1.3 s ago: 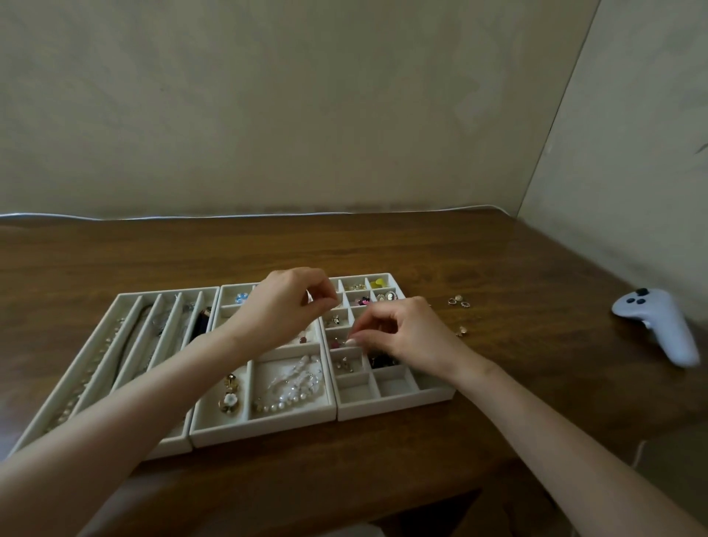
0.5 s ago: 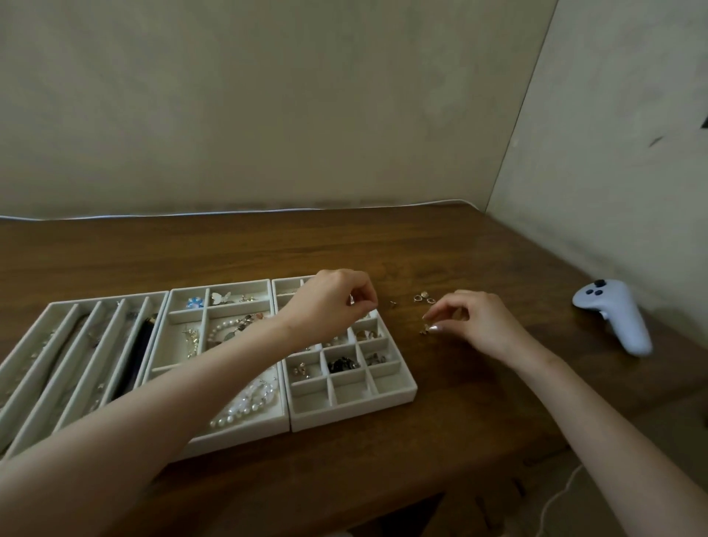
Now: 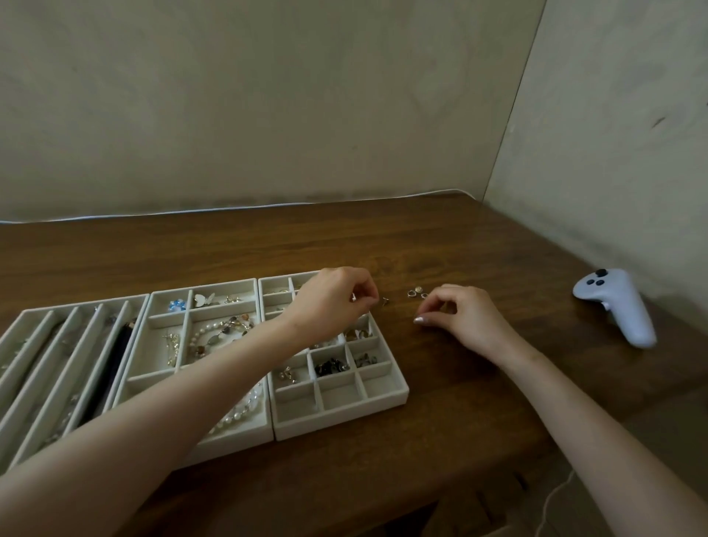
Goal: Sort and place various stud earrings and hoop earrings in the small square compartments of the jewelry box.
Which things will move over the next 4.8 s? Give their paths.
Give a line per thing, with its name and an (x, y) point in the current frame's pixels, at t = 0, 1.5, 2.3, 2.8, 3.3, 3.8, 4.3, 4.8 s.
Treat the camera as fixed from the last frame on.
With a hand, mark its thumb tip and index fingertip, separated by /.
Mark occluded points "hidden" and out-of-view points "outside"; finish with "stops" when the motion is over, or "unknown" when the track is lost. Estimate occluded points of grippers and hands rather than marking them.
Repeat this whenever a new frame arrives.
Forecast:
small silver stud earring: (417, 320) (412, 293) (423, 303) (386, 371) (373, 387) stops
small silver stud earring: (385, 300) (385, 300) (385, 300) (385, 300) (397, 311) (387, 371) (377, 385) (377, 385)
round cream stud earring: (413, 317) (413, 317) (413, 317) (413, 317) (413, 317) (413, 317) (412, 314) (406, 295)
left hand: (376, 294)/(379, 294) (401, 299)/(400, 293) (380, 286)/(395, 286) (379, 291)/(387, 293) (403, 302)/(399, 298) (395, 369)/(393, 367) (392, 335)/(389, 333) (416, 306)/(399, 281)
right hand: (415, 318)/(414, 314) (421, 295)/(419, 288) (430, 315)/(415, 301) (389, 369)/(384, 368) (394, 331)/(386, 328) (435, 296)/(427, 292) (409, 312)/(411, 309) (407, 295)/(402, 306)

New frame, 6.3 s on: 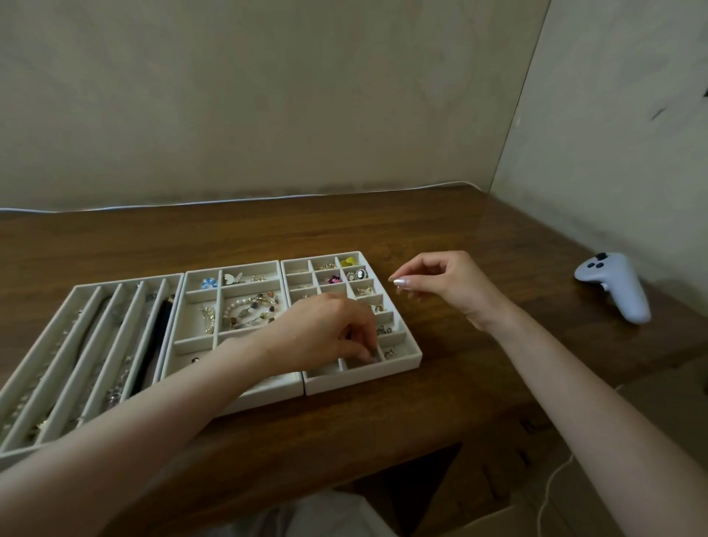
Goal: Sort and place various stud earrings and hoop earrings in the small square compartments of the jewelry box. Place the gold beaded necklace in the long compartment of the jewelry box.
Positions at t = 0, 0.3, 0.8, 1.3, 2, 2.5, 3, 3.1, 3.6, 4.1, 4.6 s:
round cream stud earring: (393, 279) (375, 304) (360, 330) (364, 357) (364, 357) (364, 357) (364, 357) (364, 357) (364, 357) (364, 357) hidden
small silver hoop earring: (435, 277) (435, 277) (435, 277) (435, 277) (433, 280) (405, 305) (330, 362) (322, 368) stops
small silver hoop earring: (421, 275) (421, 275) (421, 275) (421, 275) (421, 280) (411, 284) (338, 270) (333, 278) (321, 355) (325, 368) (325, 368)
left hand: (375, 352)/(378, 345) (344, 298)/(348, 293) (340, 297)/(344, 293) (387, 275)/(387, 270) (424, 277)/(421, 269) (413, 281)/(411, 274) (341, 270)/(337, 262) (333, 282)/(330, 276) (324, 352)/(328, 347) (267, 304)/(272, 300) (139, 278)/(142, 275)
right hand: (399, 282)/(393, 278) (375, 305)/(375, 302) (358, 326)/(357, 330) (442, 277)/(434, 267) (429, 280)/(433, 273) (404, 304)/(407, 300) (326, 355)/(329, 350) (327, 347)/(326, 344) (371, 296)/(365, 296) (345, 289)/(342, 292) (226, 291)/(225, 294)

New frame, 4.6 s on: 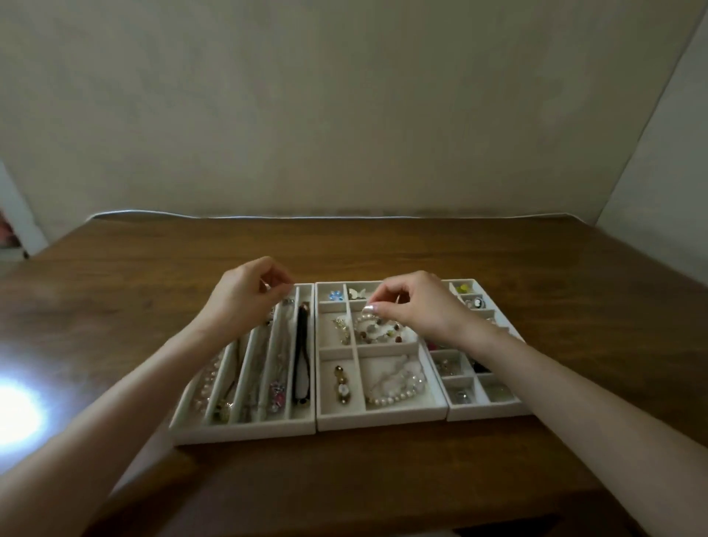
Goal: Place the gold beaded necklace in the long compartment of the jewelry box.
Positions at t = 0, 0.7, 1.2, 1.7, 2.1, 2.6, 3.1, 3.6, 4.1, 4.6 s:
gold beaded necklace: (208, 379) (208, 379) (211, 357) (207, 335) (209, 304) (210, 273) (184, 282) (194, 250) (190, 255) (201, 277)
left hand: (289, 285)/(292, 283) (208, 289)/(212, 289) (212, 291)/(208, 287) (231, 287)/(219, 276) (233, 296)/(224, 297) (205, 265)/(206, 272) (213, 250)/(209, 241) (227, 266)/(221, 268) (223, 323)/(210, 333) (191, 331)/(192, 332)
right hand: (367, 307)/(364, 309) (228, 301)/(229, 298) (220, 303)/(230, 298) (217, 274)/(226, 274) (228, 255)/(233, 262) (242, 250)/(244, 255) (208, 270)/(210, 270) (212, 202)/(222, 213) (231, 184)/(234, 192) (251, 215)/(254, 224)

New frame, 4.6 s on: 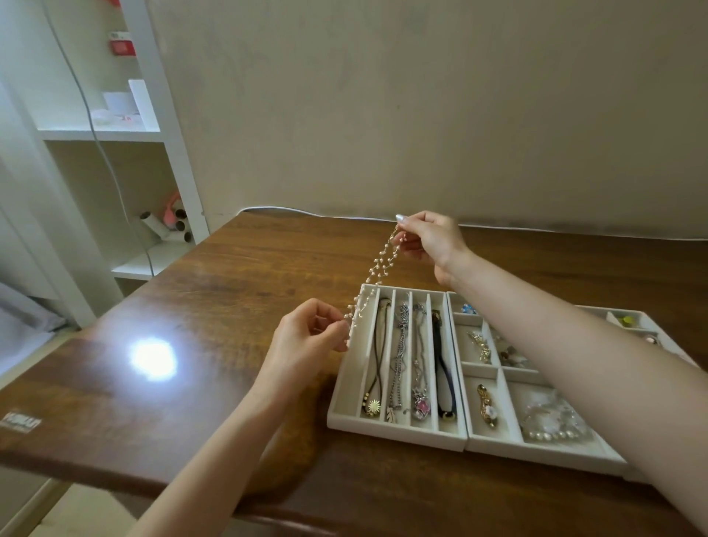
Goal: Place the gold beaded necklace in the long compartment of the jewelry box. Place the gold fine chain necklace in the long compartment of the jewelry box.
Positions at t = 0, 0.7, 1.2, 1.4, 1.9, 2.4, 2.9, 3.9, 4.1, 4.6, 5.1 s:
gold beaded necklace: (375, 277) (366, 293) (358, 329) (360, 332) (362, 337) (358, 347) stops
gold fine chain necklace with sun pendant: (377, 354) (377, 354) (377, 354) (377, 354) (377, 354) (377, 354) (377, 354) (377, 354) (377, 354) (379, 352) (378, 335)
left hand: (342, 324)/(344, 324) (340, 331)/(338, 330) (373, 375)/(359, 374) (364, 369)/(368, 375) (362, 371)/(371, 370) (359, 366)/(362, 366) (394, 379)/(362, 374) (383, 370)/(358, 375) (381, 363)/(378, 343) (381, 366)/(381, 334) (381, 302)/(362, 277)
right hand: (397, 219)/(400, 227) (382, 245)/(388, 250) (360, 282)/(367, 280) (365, 287)/(369, 283) (363, 294)/(363, 290) (366, 291)/(364, 290) (402, 281)/(372, 294) (392, 285)/(373, 285) (383, 291)/(385, 287) (388, 288)/(389, 289) (381, 264)/(379, 265)

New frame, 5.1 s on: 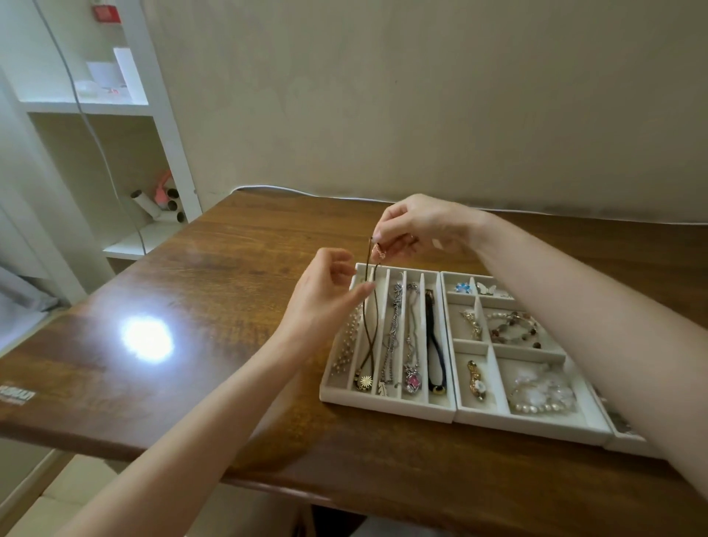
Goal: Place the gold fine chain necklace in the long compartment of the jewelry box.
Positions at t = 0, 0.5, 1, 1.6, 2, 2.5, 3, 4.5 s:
gold fine chain necklace with sun pendant: (371, 310) (379, 308) (376, 310) (387, 286) (386, 284) (376, 241) (399, 228) (390, 243)
left hand: (375, 279)/(356, 255) (362, 254)/(371, 258) (361, 248)/(364, 243) (386, 306)/(386, 312) (385, 332)/(388, 333) (353, 283)/(342, 293) (374, 285)/(383, 294) (341, 290)/(345, 283)
right hand: (375, 242)/(374, 243) (385, 239)/(368, 232) (396, 255)/(372, 233) (398, 218)/(389, 212) (396, 222)/(390, 219) (408, 173)/(405, 169) (421, 157)/(417, 152) (431, 178)/(431, 176)

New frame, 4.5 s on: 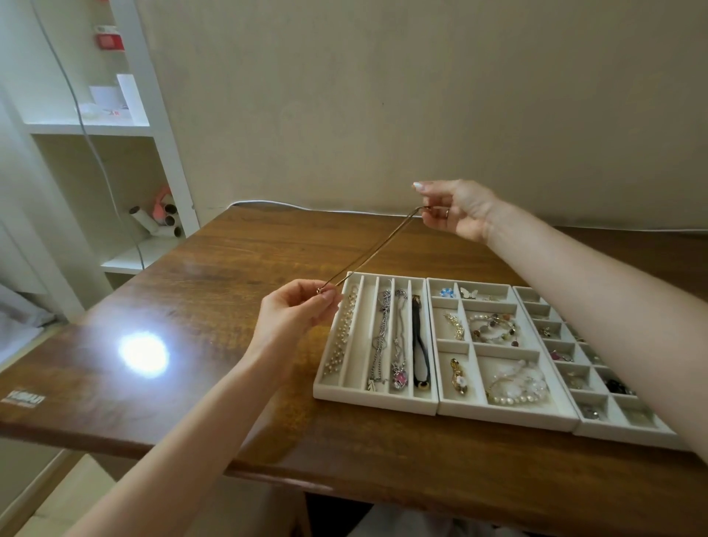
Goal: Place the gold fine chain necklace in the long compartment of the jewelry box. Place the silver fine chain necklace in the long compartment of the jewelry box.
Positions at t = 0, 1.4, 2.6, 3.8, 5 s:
gold fine chain necklace with sun pendant: (373, 250) (386, 280) (372, 301) (361, 320) (360, 331)
left hand: (332, 296)/(335, 289) (368, 337)/(355, 333) (361, 350)/(357, 344) (365, 361)/(365, 353) (355, 329)/(362, 332)
right hand: (414, 192)/(414, 190) (405, 213)/(400, 206) (373, 229)/(369, 223) (376, 268)/(367, 257) (366, 256)/(364, 263)

